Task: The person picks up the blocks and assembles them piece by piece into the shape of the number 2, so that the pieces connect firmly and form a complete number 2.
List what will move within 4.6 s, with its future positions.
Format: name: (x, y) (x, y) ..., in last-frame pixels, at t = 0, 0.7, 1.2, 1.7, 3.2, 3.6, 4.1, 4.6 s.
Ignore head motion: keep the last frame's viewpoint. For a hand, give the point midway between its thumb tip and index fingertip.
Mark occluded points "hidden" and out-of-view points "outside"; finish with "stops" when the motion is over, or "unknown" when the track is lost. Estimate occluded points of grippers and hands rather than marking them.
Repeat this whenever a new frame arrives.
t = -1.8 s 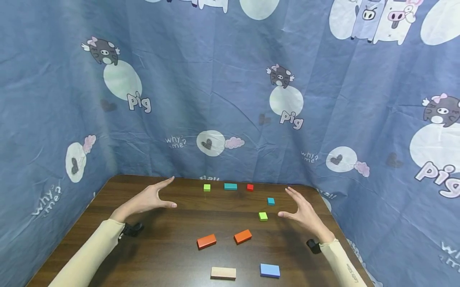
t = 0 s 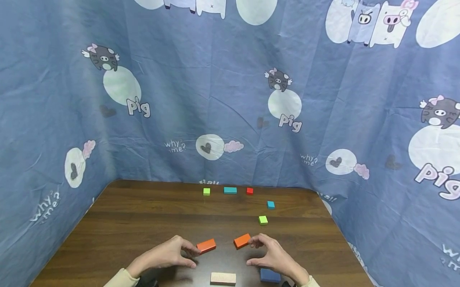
left hand: (191, 258) (207, 269) (212, 275) (214, 275) (207, 273) stops
right hand: (242, 250) (230, 268) (226, 274) (227, 275) (221, 270) (231, 264) (246, 258) (261, 259)

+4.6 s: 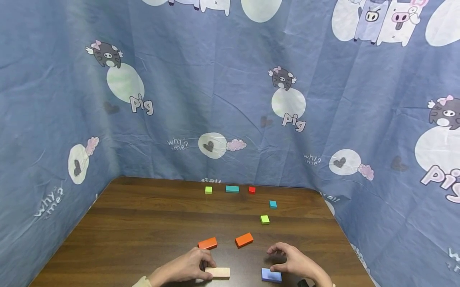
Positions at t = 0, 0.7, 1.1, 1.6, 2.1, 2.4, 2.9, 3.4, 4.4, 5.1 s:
blue rectangular block: (271, 276) (271, 276) (271, 275) (271, 275) (269, 275) (265, 273) (257, 272) (250, 271) (243, 271) (240, 272)
right hand: (262, 258) (267, 265) (266, 268) (264, 271) (261, 271) (257, 270) (250, 268) (244, 268) (235, 268) (231, 269)

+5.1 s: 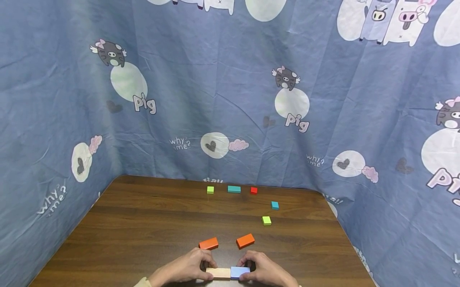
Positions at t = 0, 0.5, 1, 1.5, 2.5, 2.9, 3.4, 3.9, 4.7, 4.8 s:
left hand: (209, 272) (209, 272) (209, 272) (209, 272) (209, 272) (210, 271) (209, 252) (205, 239) stops
right hand: (232, 270) (232, 271) (228, 266) (223, 270) stops

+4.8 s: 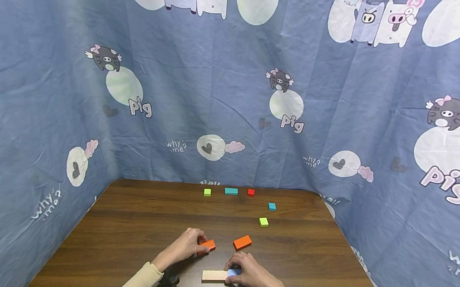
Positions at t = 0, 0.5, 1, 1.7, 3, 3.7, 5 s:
orange rectangular block: (206, 246) (208, 247) (209, 250) (211, 254) (212, 259) stops
left hand: (202, 245) (203, 245) (204, 247) (206, 252) (207, 257) stops
right hand: (219, 274) (219, 274) (219, 273) (219, 274) (219, 273) (217, 270) (244, 233)

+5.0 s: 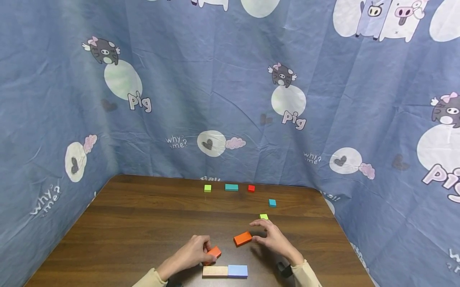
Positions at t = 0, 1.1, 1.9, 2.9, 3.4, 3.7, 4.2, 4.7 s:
orange rectangular block: (243, 238) (243, 238) (242, 239) (235, 240) (230, 242) (229, 242) stops
right hand: (245, 230) (242, 234) (241, 235) (233, 236) (229, 238) (228, 238) stops

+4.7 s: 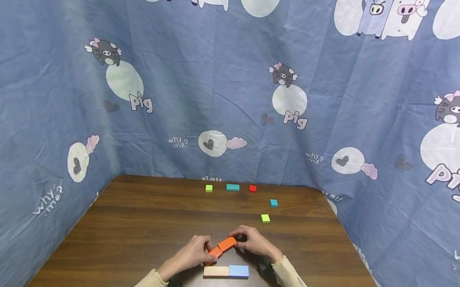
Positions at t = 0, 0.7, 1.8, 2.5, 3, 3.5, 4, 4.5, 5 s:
right hand: (225, 239) (225, 239) (223, 239) (227, 236) (234, 232) (247, 223) (257, 218) (262, 215) (261, 214)

